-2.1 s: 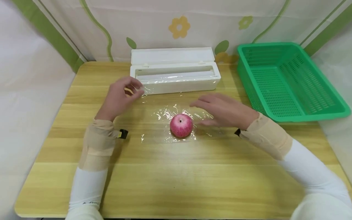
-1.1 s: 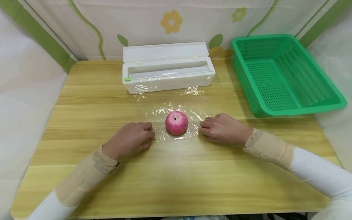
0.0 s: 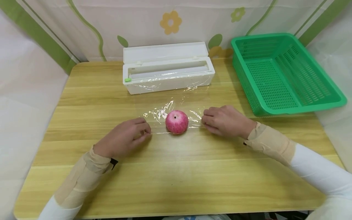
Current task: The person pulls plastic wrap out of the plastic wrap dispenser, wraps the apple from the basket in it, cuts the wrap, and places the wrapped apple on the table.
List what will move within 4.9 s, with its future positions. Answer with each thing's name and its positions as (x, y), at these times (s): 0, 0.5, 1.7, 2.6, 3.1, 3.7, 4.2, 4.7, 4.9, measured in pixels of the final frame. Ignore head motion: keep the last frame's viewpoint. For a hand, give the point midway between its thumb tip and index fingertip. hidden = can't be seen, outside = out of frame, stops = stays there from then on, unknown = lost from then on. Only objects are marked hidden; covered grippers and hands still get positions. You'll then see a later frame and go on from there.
left hand: (148, 138) (151, 135) (161, 119) (167, 116) (167, 116) (168, 117) (173, 127) stops
right hand: (206, 125) (203, 123) (190, 110) (188, 110) (189, 106) (186, 110) (186, 113) (185, 118) (184, 119)

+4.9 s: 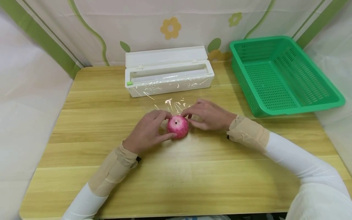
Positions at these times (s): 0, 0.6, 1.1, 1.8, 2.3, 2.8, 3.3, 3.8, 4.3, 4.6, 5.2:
red apple: (178, 126) (178, 128) (178, 128) (177, 122) (175, 116) (174, 113) (174, 110) (173, 109) (173, 106) (173, 105) (172, 100)
clear plastic wrap sheet: (174, 107) (174, 106) (174, 105) (174, 103) (172, 101) (172, 99) (173, 98) (172, 97) (172, 97) (172, 96) (171, 94)
left hand: (174, 128) (174, 131) (174, 130) (173, 119) (171, 112) (169, 107) (174, 109) (171, 105) (169, 101) (167, 98) (168, 102)
right hand: (185, 120) (183, 128) (180, 129) (177, 119) (175, 111) (173, 109) (174, 109) (173, 107) (176, 106) (174, 106) (173, 102)

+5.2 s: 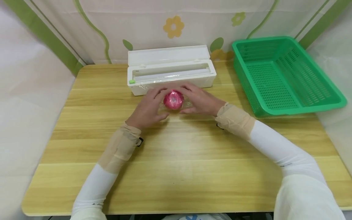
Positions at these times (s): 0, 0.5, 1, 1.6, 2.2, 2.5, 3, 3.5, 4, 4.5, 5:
red apple: (174, 100) (173, 97) (173, 95) (172, 91) (172, 90) stops
left hand: (170, 101) (170, 99) (171, 96) (170, 91) (151, 100) (150, 105) (159, 97) (169, 92) (170, 90) stops
right hand: (175, 101) (174, 99) (173, 95) (175, 92) (175, 89) (176, 88) (176, 87) (183, 81) (196, 96) (198, 97) (193, 94)

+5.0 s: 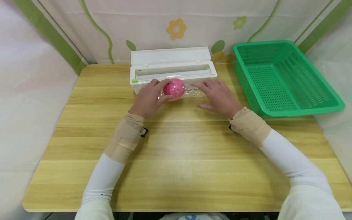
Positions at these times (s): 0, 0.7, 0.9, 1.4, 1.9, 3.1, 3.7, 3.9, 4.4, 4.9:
red apple: (174, 89) (176, 89) (176, 89) (175, 88) (175, 87) (175, 87) (174, 87) (174, 86) (175, 83) (176, 74)
clear plastic wrap sheet: (175, 89) (176, 89) (176, 89) (175, 88) (175, 88) (176, 87) (175, 88) (175, 88) (176, 84) (176, 76)
left hand: (172, 89) (167, 94) (164, 91) (157, 94) (155, 97) (156, 93) (152, 94) (152, 95) (152, 92) (150, 79)
right hand: (194, 95) (194, 95) (194, 94) (196, 94) (199, 93) (199, 93) (199, 91) (199, 91) (202, 88) (204, 77)

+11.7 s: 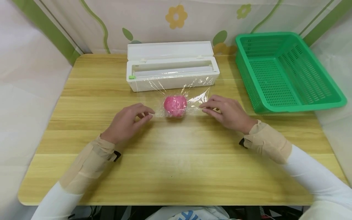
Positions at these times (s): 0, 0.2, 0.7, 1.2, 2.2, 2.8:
red apple: (175, 106) (176, 104) (176, 98) (175, 91) stops
clear plastic wrap sheet: (175, 101) (176, 99) (176, 95) (175, 90) stops
left hand: (152, 116) (152, 113) (153, 103) (151, 90) (151, 89) (145, 90)
right hand: (203, 110) (203, 107) (203, 98) (201, 87) (201, 83) (203, 84)

